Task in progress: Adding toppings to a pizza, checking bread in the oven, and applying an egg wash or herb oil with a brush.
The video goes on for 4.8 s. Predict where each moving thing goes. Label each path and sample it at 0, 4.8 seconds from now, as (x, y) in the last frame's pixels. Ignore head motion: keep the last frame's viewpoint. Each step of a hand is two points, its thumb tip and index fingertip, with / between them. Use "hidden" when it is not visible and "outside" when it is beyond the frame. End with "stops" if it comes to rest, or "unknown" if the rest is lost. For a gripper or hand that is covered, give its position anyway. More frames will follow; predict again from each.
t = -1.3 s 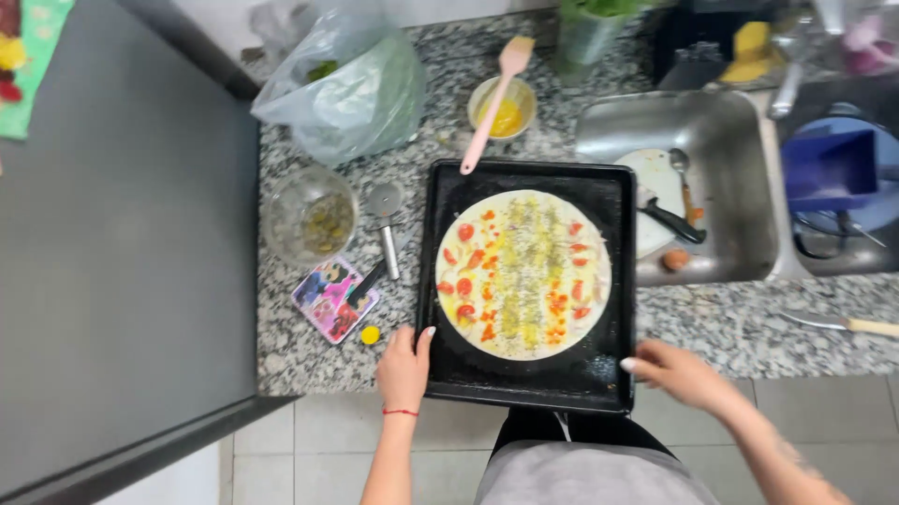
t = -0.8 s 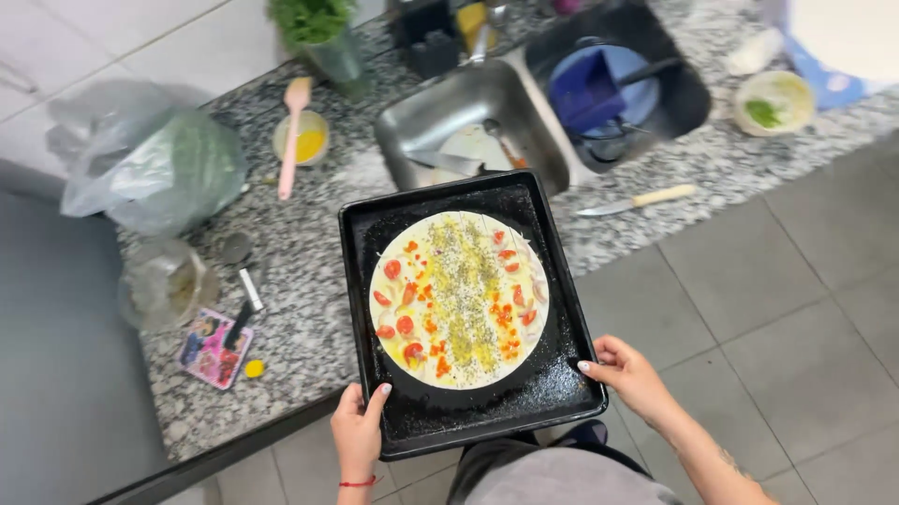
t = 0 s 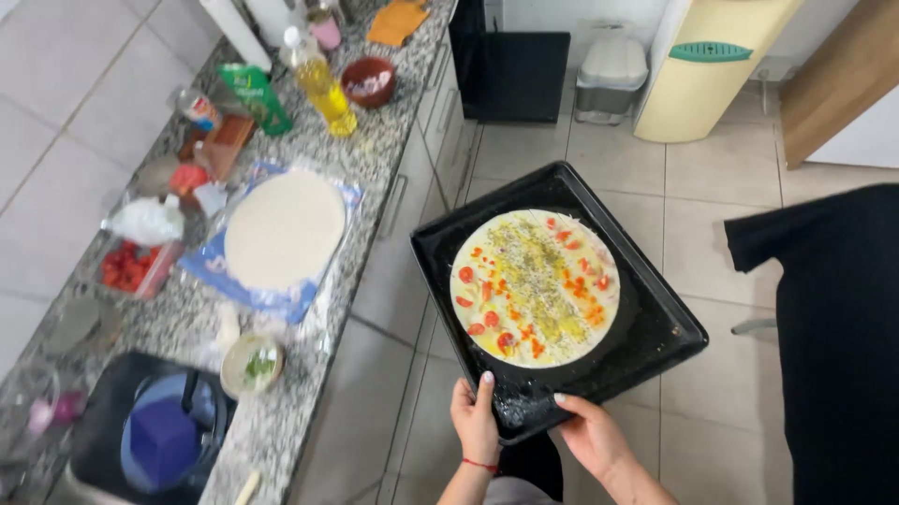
right hand: (562, 408)/(556, 392) (482, 5)/(483, 1)

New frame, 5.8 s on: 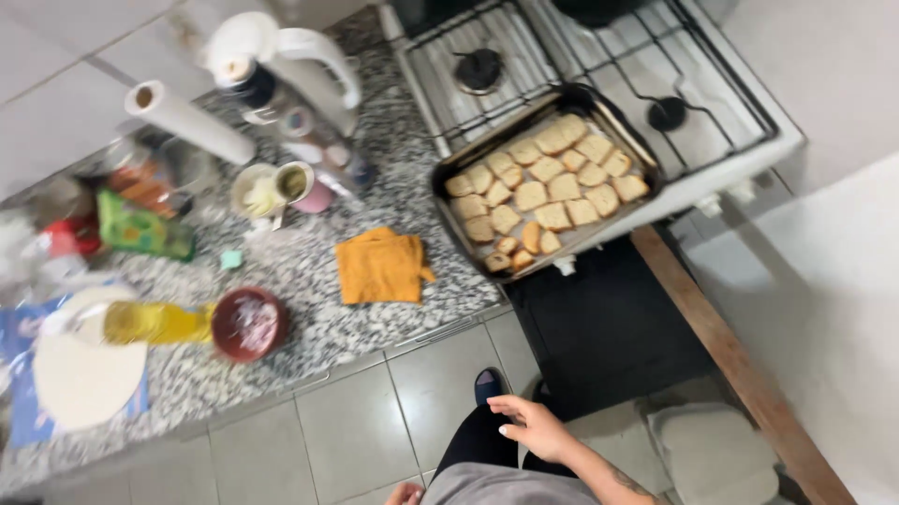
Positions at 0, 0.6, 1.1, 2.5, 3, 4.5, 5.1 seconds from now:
left hand: (427, 481)/(425, 476) (344, 459)/(345, 449) (318, 382)/(321, 372) unknown
right hand: (505, 422)/(493, 394) (360, 299)/(337, 289) (348, 314)/(344, 305) outside outside outside outside

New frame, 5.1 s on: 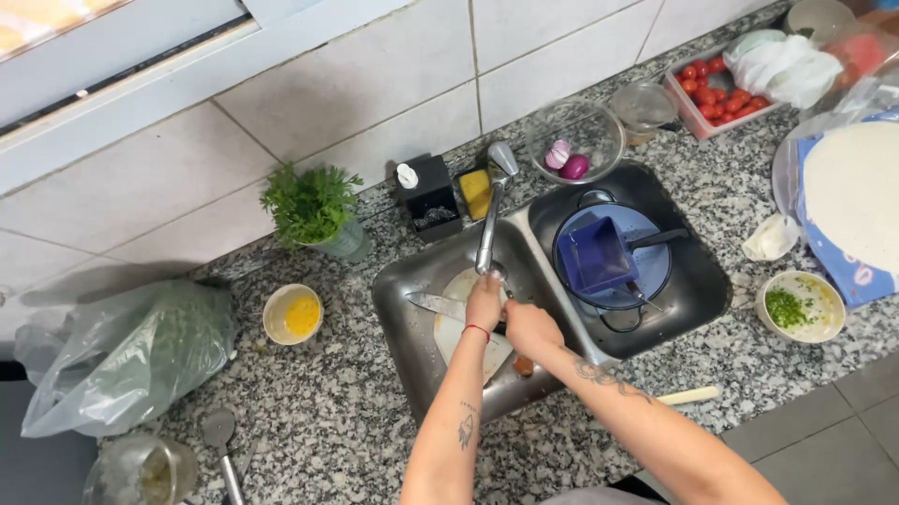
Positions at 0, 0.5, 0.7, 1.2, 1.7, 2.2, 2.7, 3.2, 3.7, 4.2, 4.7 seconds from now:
pink silicone pastry brush: (514, 311) (515, 301) (516, 309) (569, 267) (445, 217) (459, 268) (538, 337) (538, 302) (534, 303) (537, 315) (532, 308)
left hand: (494, 275)/(493, 280) (477, 276)/(496, 280) (488, 279)/(485, 287) (412, 225)/(401, 196) (380, 196)/(383, 167) (379, 226)/(377, 202) (484, 286)/(499, 286) (467, 274)/(487, 274) (471, 276)/(492, 281) (465, 274)/(489, 276) (466, 275)/(487, 272)
right hand: (513, 318)/(510, 318) (511, 300)/(512, 300) (513, 304)/(512, 301) (540, 244)/(538, 228) (436, 208)/(433, 199) (443, 252)/(436, 242) (504, 318)/(505, 316) (503, 300)/(500, 298) (496, 292)/(498, 292) (502, 299)/(500, 298) (494, 299)/(495, 297)

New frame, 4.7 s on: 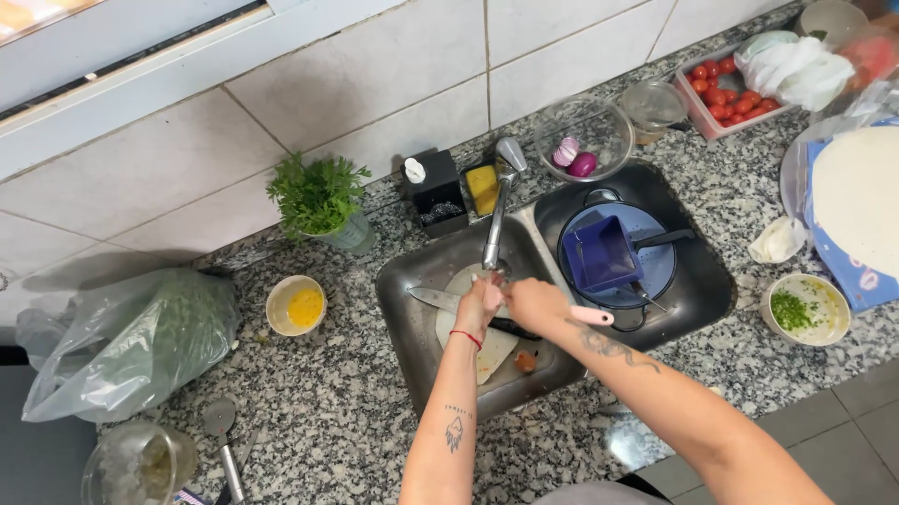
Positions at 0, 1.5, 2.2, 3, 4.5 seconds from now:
pink silicone pastry brush: (548, 306) (561, 283) (564, 271) (493, 278) (540, 328)
left hand: (479, 272)/(498, 271) (466, 270)/(504, 272) (464, 267)/(509, 269) (452, 242)/(457, 239) (394, 327)/(392, 318)
right hand: (508, 296)/(508, 294) (524, 291)/(528, 291) (522, 284)/(527, 284) (480, 275)/(486, 286) (526, 341)/(523, 323)

